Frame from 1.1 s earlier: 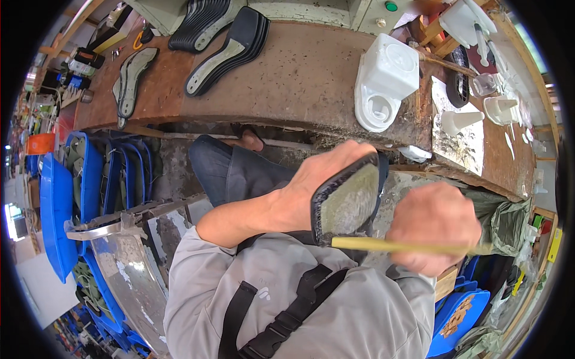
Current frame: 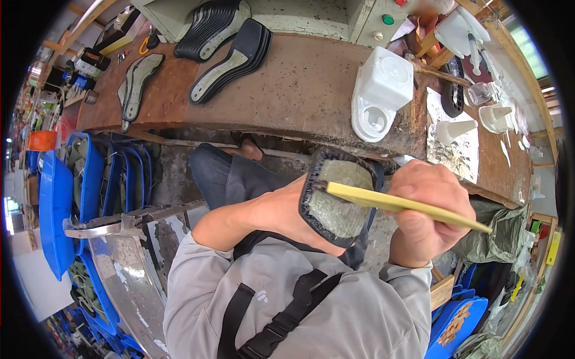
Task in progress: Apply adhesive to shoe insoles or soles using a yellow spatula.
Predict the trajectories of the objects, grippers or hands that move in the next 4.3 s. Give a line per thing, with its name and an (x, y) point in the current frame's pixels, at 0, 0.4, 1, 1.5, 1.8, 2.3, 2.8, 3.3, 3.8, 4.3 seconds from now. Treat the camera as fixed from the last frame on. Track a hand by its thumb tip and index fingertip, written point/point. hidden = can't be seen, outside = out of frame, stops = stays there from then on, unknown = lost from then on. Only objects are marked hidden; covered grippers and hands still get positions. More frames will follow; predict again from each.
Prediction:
black-edged grey shoe insole: (339, 199) (342, 207) (343, 202) (325, 187) (319, 178) (304, 161) (297, 121) (304, 132) (351, 135) (353, 146)
yellow spatula brush: (404, 206) (398, 214) (407, 237) (402, 219) (404, 208) (399, 191) (411, 134) (387, 134) (412, 124) (412, 178)
left hand: (345, 248)/(362, 216) (328, 261)/(342, 243) (330, 264)/(352, 245) (344, 173)/(348, 129) (343, 156)/(331, 111) (345, 213)/(356, 151) (274, 120)/(314, 112) (282, 124)/(316, 126) (316, 155)/(353, 160) (315, 171)/(357, 168)
right hand: (393, 220)/(405, 191) (380, 224)/(388, 198) (389, 251)/(393, 231) (381, 227)/(394, 202) (385, 222)/(392, 206) (385, 202)/(391, 183) (409, 130)/(408, 127) (382, 131)/(383, 128) (409, 118)/(407, 113) (396, 185)/(410, 162)

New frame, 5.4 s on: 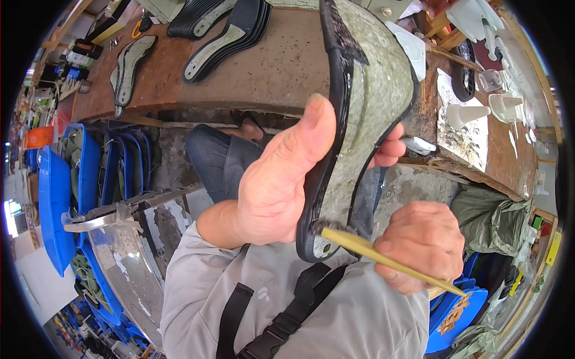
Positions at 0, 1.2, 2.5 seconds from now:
black-edged grey shoe insole: (361, 121) (370, 187) (308, 66)
yellow spatula brush: (388, 260) (415, 317) (392, 170)
left hand: (302, 95)/(384, 99) (310, 103)/(429, 119) (246, 50)/(338, 34)
right hand: (370, 256)/(384, 245) (404, 315)/(406, 313) (363, 180)/(387, 153)

